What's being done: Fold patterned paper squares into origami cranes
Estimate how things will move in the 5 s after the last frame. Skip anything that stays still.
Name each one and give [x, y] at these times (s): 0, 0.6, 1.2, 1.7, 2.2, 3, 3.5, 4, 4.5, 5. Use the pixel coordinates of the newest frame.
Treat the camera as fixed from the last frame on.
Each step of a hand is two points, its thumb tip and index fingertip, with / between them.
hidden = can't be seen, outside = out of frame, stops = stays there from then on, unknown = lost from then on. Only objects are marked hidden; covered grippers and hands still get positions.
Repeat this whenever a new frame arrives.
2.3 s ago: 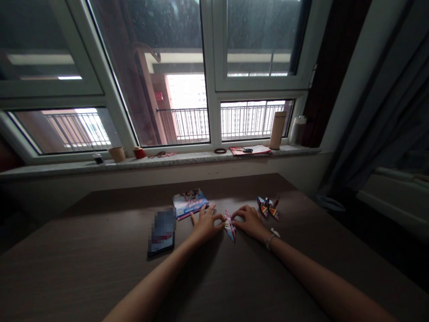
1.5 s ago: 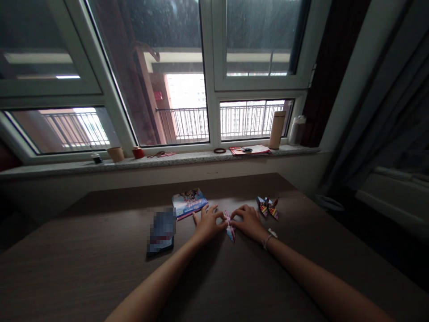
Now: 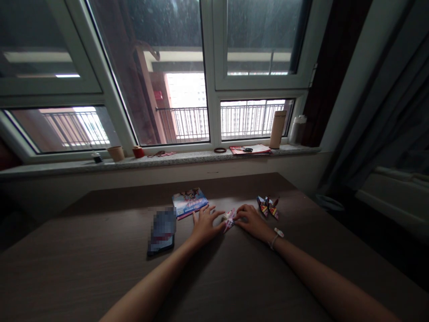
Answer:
left hand: [225, 224]/[225, 213] [223, 223]/[225, 217] [226, 227]/[226, 222] [226, 223]/[225, 222] [224, 222]/[224, 223] [226, 222]/[224, 222] [226, 222]/[224, 222] stops

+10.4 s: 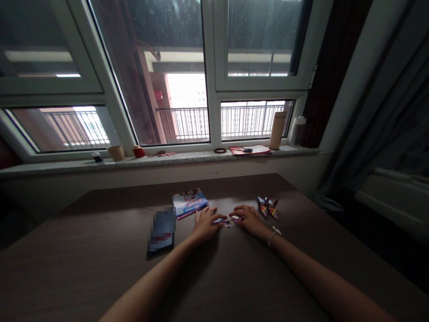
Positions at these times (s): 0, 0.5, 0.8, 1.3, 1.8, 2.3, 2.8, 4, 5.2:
right hand: [238, 222]/[230, 216] [233, 223]/[235, 219] [235, 221]/[231, 220] [234, 222]/[228, 221] [233, 223]/[228, 223] [233, 224]/[227, 223] [232, 224]/[228, 224] stops

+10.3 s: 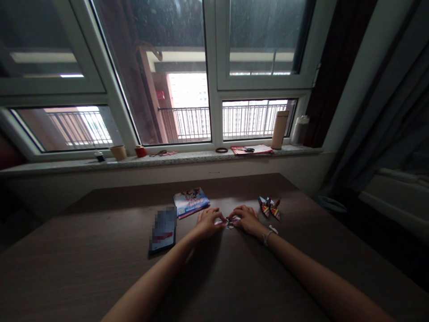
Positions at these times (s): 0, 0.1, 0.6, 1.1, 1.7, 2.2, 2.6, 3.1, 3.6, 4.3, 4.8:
left hand: [224, 227]/[225, 221] [224, 226]/[225, 221] [222, 227]/[224, 222] [225, 225]/[224, 222] [226, 225]/[225, 220] [224, 226]/[224, 220] [223, 224]/[222, 218] [223, 224]/[223, 216] [221, 220]/[223, 213] [223, 219]/[224, 218] [222, 222]/[224, 220]

